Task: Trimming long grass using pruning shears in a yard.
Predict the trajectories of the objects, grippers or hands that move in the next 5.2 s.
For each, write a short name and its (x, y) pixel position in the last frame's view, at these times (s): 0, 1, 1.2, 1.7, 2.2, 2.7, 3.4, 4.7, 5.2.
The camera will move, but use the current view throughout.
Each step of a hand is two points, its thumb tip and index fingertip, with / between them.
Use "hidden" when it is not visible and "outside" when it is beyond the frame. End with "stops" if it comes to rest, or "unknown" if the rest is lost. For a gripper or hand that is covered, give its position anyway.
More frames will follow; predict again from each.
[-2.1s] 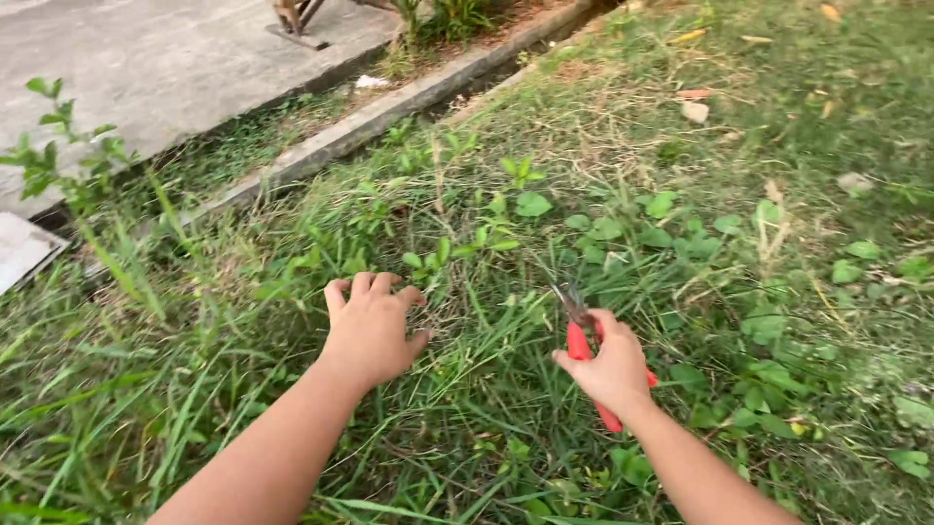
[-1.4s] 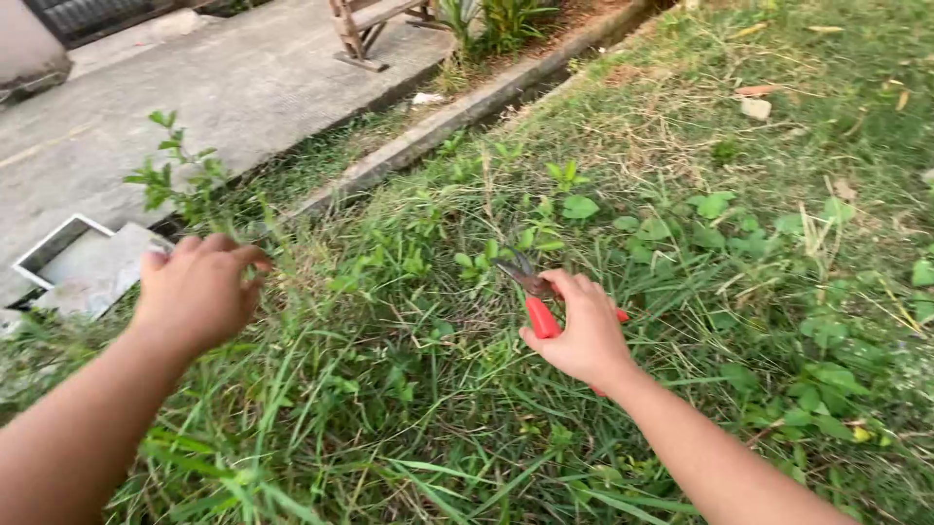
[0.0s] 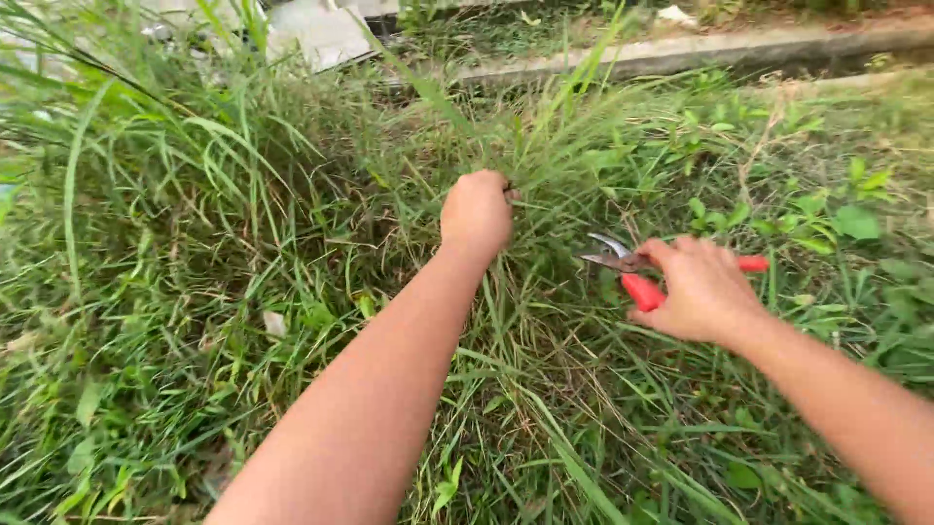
red-handled pruning shears: (654, 271) (549, 251) (551, 255) (643, 232) (632, 300) (572, 266) (530, 265) (631, 263) (665, 222)
bunch of long grass: (518, 172) (527, 164) (525, 161) (527, 148) (515, 263) (511, 197) (515, 205) (483, 94) (503, 38)
left hand: (501, 203)/(509, 200) (535, 186)/(528, 179) (530, 178)/(529, 180) (506, 150)/(507, 143) (498, 313)/(511, 275) (487, 216)/(505, 193) (488, 227)/(507, 200) (477, 124)/(471, 101) (514, 11)/(526, 18)
right hand: (631, 319)/(641, 259) (529, 292)/(527, 235) (528, 293)/(535, 244) (601, 261)/(614, 211) (603, 327)/(597, 286) (548, 303)/(559, 245) (506, 291)/(525, 255) (618, 299)/(595, 242) (632, 244)/(645, 191)

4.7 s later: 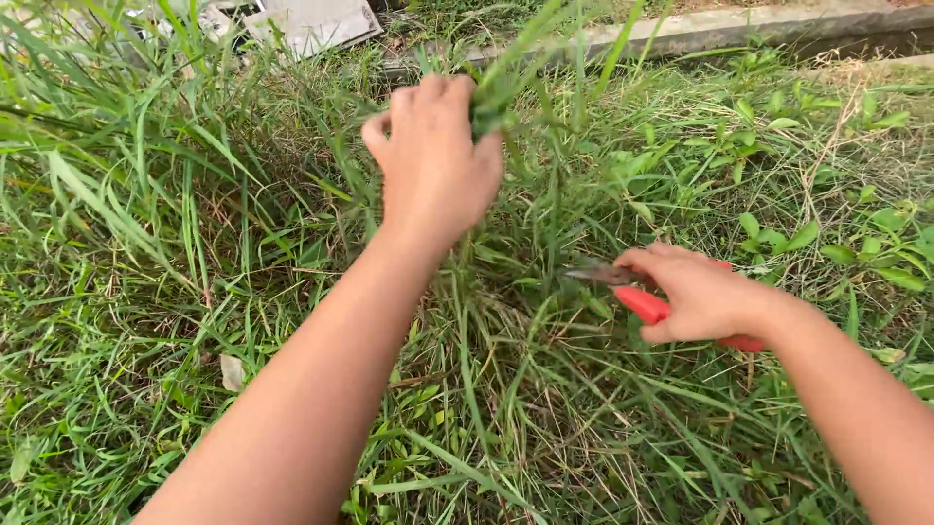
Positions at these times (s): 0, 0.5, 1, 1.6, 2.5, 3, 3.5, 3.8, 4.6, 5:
red-handled pruning shears: (657, 296) (697, 249) (656, 228) (585, 230) (703, 270) (675, 287) (565, 274) (556, 279) (591, 283) (574, 273)
bunch of long grass: (486, 105) (511, 41) (538, 174) (540, 174) (569, 228) (550, 208) (543, 185) (528, 174) (509, 249) (474, 168)
left hand: (479, 142)/(471, 113) (525, 7)/(540, 15) (544, 192)/(518, 152) (536, 197)/(538, 197) (558, 257)/(544, 233) (554, 223)/(543, 219) (567, 199)/(552, 202) (559, 192)/(546, 199) (495, 292)/(507, 243) (488, 176)/(489, 204)
right hand: (641, 338)/(614, 269) (658, 274)/(672, 211) (643, 273)/(644, 202) (579, 257)/(572, 207) (675, 287)/(682, 243) (663, 318)/(649, 266) (541, 305)/(548, 255) (542, 303)/(541, 254) (579, 317)/(569, 260) (560, 302)/(565, 251)

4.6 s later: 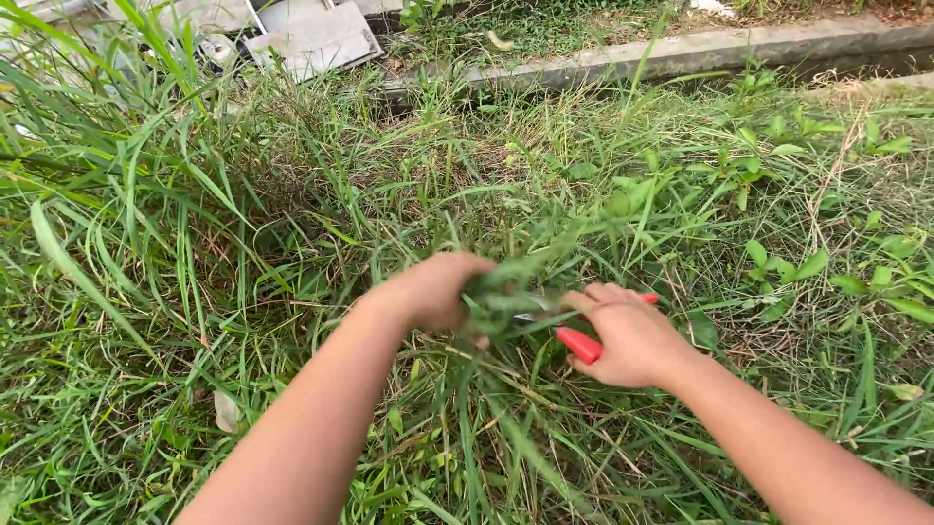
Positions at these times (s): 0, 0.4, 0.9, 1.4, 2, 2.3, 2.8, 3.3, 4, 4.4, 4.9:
red-handled pruning shears: (587, 325) (568, 314) (509, 287) (490, 294) (682, 275) (673, 316) (601, 319) (564, 308) (659, 303) (693, 328) (650, 371)
bunch of long grass: (499, 293) (460, 209) (468, 204) (469, 199) (501, 229) (556, 280) (531, 241) (531, 218) (550, 329) (545, 328) (552, 322)
left hand: (485, 340)/(497, 285) (474, 216)/(477, 244) (484, 218)/(483, 246) (482, 226)/(488, 249) (486, 268)/(494, 221) (542, 308)/(533, 276) (538, 254)/(530, 247) (513, 244)/(520, 206) (507, 318)/(539, 300) (510, 316)/(538, 297) (511, 307)/(540, 289)
right hand: (574, 362)/(563, 301) (555, 345)/(559, 290) (480, 320)/(491, 260) (467, 315)/(477, 277) (636, 301)/(658, 243) (638, 339)/(653, 284) (577, 355)/(576, 294) (528, 342)/(554, 304) (618, 330)/(643, 282) (668, 371)/(652, 324) (623, 420)/(617, 375)

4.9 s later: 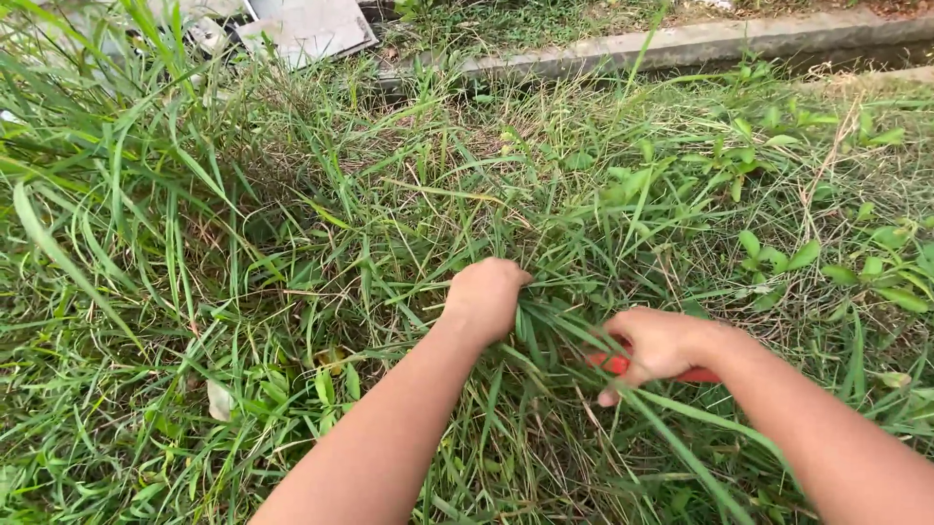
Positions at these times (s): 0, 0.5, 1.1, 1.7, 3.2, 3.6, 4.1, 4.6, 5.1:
red-handled pruning shears: (636, 362) (681, 334) (639, 342) (627, 345) (526, 298) (561, 326) (571, 328) (544, 312) (529, 316)
bunch of long grass: (540, 314) (532, 303) (531, 303) (531, 303) (481, 224) (392, 175) (481, 319) (487, 244) (498, 263)
left hand: (499, 298)/(528, 280) (489, 289)/(518, 272) (497, 287)/(518, 269) (498, 285)/(517, 274) (455, 239)/(468, 198) (387, 186)/(410, 134) (441, 344)/(476, 320) (501, 258)/(496, 242) (489, 284)/(495, 256)
right hand: (609, 410)/(604, 366) (646, 387)/(626, 333) (618, 381)/(596, 344) (606, 389)/(587, 349) (501, 325)/(514, 285) (557, 360)/(548, 312) (562, 369)/(556, 304) (516, 354)/(535, 310) (503, 347)/(517, 301)

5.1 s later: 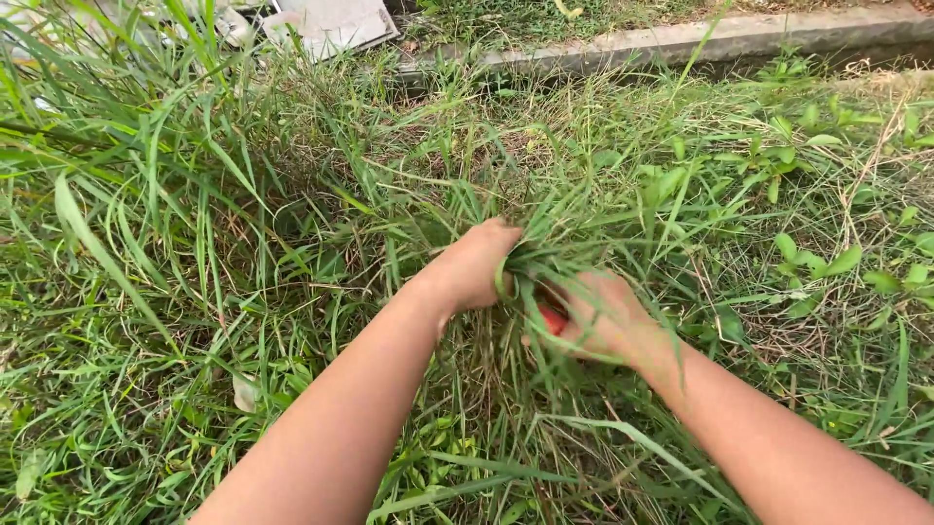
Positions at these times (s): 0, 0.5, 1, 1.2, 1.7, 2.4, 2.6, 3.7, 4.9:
red-handled pruning shears: (558, 311) (558, 297) (534, 310) (552, 314) (539, 292) (609, 293) (618, 296) (516, 252) (526, 255)
bunch of long grass: (527, 255) (531, 251) (527, 242) (525, 241) (526, 238) (475, 152) (418, 131) (439, 230) (451, 219)
left hand: (517, 276)/(523, 248) (513, 265)/(524, 236) (511, 259)/(521, 227) (513, 259)/(523, 229) (513, 256)/(531, 226) (483, 169)/(494, 110) (421, 137)/(420, 88) (430, 249)/(426, 235) (444, 232)/(456, 218)
right hand: (530, 342)/(544, 295) (538, 329)/(535, 279) (533, 318)/(527, 286) (555, 338)/(565, 304) (516, 332)/(520, 267) (589, 339)/(605, 268) (597, 344)/(600, 271) (494, 273)/(501, 239) (506, 276)/(520, 257)

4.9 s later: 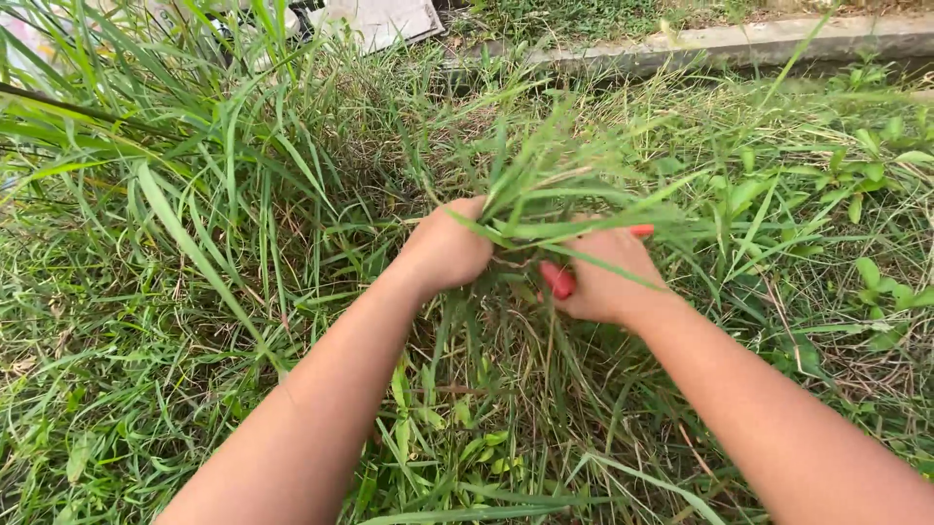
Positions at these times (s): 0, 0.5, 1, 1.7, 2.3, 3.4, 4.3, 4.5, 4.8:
red-handled pruning shears: (576, 260) (568, 264) (567, 286) (580, 260) (560, 248) (634, 261) (621, 266) (552, 252) (528, 264)
bunch of long grass: (504, 219) (524, 219) (501, 208) (501, 235) (509, 236) (489, 227) (489, 208) (487, 208) (479, 199)
left hand: (496, 233)/(508, 218) (502, 233)/(520, 213) (531, 232)/(476, 199) (482, 284)/(471, 252) (491, 261)/(494, 244) (456, 272)/(458, 191) (477, 231)/(474, 230) (469, 237)/(468, 223) (465, 224)/(464, 208)
right hand: (555, 279)/(570, 260) (539, 300)/(548, 256) (541, 290)/(550, 256) (575, 288)/(565, 245) (535, 270)/(543, 232) (607, 302)/(623, 230) (597, 315)/(610, 246) (523, 287)/(538, 233) (497, 282)/(525, 258)

